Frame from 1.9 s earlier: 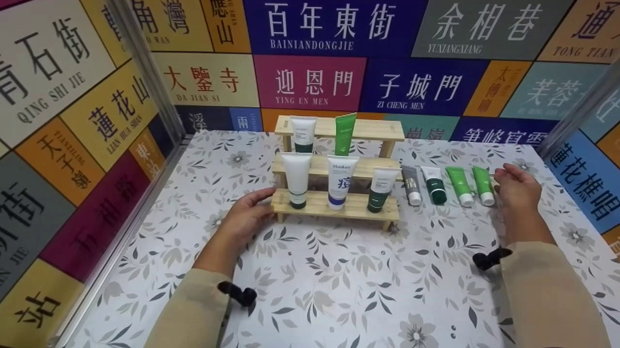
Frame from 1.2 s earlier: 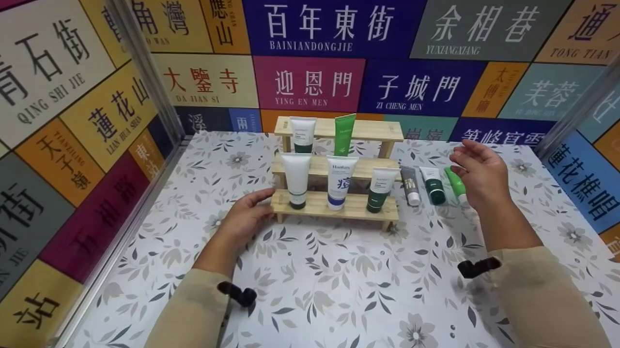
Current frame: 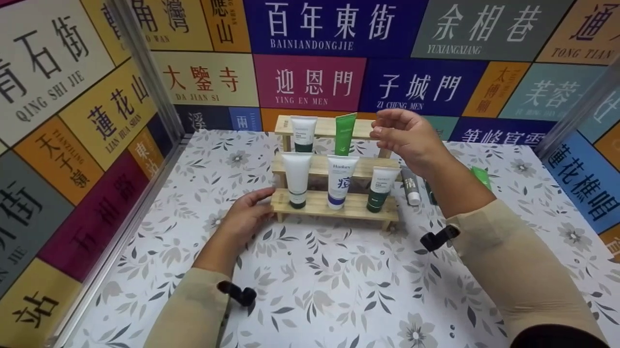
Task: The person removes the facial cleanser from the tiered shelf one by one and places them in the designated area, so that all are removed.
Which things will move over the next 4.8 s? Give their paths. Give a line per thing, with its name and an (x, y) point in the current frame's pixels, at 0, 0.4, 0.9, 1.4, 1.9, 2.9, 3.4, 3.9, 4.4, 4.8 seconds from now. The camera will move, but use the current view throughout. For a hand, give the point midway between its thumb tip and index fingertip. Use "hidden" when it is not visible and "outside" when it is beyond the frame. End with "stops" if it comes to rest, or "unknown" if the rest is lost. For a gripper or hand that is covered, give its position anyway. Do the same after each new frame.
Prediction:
bright green cleanser tube: (344, 134) (344, 134) (344, 134) (349, 134) (382, 139) (468, 162) (505, 172) (515, 180) (510, 179) (504, 186)
right hand: (382, 119) (365, 121) (357, 122) (362, 122) (396, 125) (486, 143) (522, 154) (529, 159) (528, 159) (525, 167)

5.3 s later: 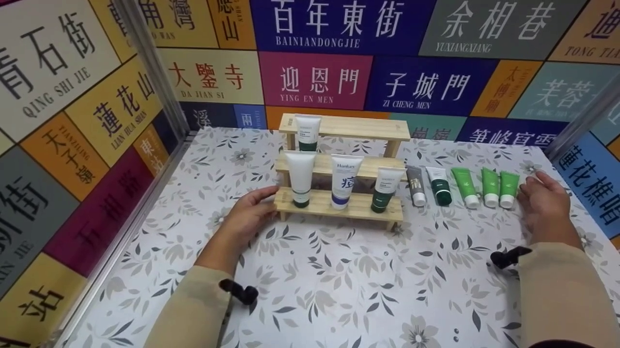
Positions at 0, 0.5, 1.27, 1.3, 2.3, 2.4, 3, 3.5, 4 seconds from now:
right hand: (536, 170) (535, 158) (485, 129) (482, 129) (384, 108) (376, 107) (336, 111) (323, 117) (332, 115)

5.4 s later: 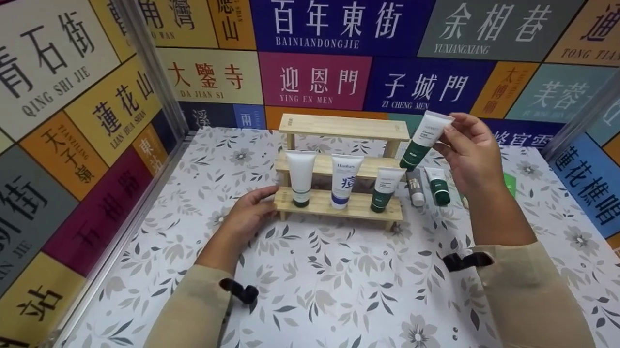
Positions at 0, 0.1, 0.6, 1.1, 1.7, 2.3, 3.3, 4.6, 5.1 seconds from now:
white and dark green cleanser tube: (424, 140) (431, 144) (440, 172) (439, 195) (424, 220) (422, 226) (427, 231) stops
right hand: (452, 117) (459, 122) (467, 149) (459, 169) (437, 191) (434, 199) (441, 198) (415, 176) (408, 173)

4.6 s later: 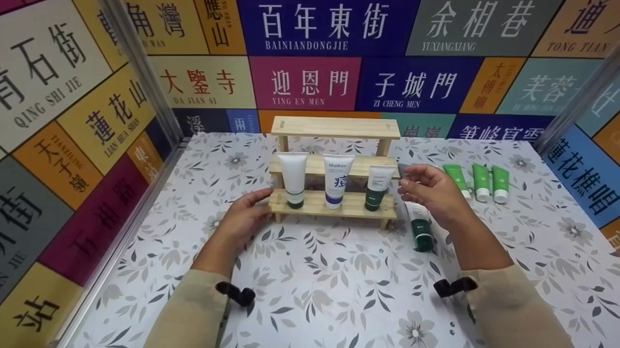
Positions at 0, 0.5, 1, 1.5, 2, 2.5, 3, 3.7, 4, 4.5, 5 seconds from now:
white and dark green cleanser tube: (377, 188) (377, 188) (378, 188) (381, 187) (396, 182) (415, 181) (441, 188) (453, 211) (450, 218) (448, 221) (446, 225)
right hand: (407, 173) (400, 170) (393, 172) (396, 168) (412, 160) (432, 158) (458, 164) (466, 186) (461, 192) (456, 197) (454, 201)

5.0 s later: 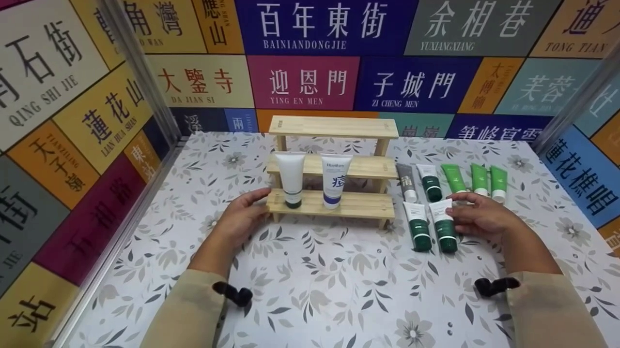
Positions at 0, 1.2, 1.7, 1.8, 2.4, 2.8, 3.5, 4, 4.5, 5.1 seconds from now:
white and blue cleanser tube: (334, 181) (334, 181) (334, 181) (334, 181) (334, 181) (334, 181) (334, 180) (340, 181) (379, 179) (447, 183)
right hand: (452, 201) (442, 176) (391, 172) (384, 171) (366, 164) (358, 161) (351, 162) (357, 160) (401, 154) (473, 160)

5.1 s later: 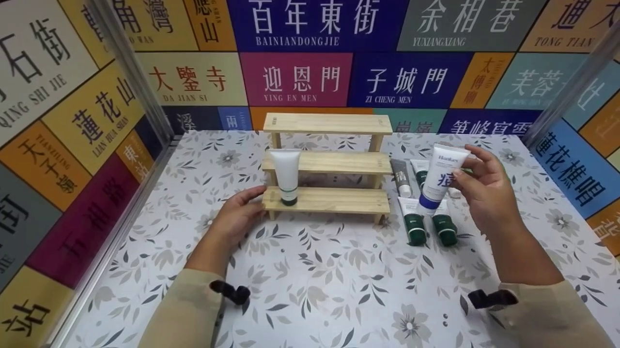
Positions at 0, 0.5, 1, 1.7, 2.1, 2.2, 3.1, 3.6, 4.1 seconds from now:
white and blue cleanser tube: (441, 177) (470, 190) (481, 201) (475, 220) (473, 223) (473, 224) (478, 234) stops
right hand: (465, 154) (496, 164) (503, 172) (482, 189) (477, 192) (478, 192) (489, 190) (469, 183) (436, 176)

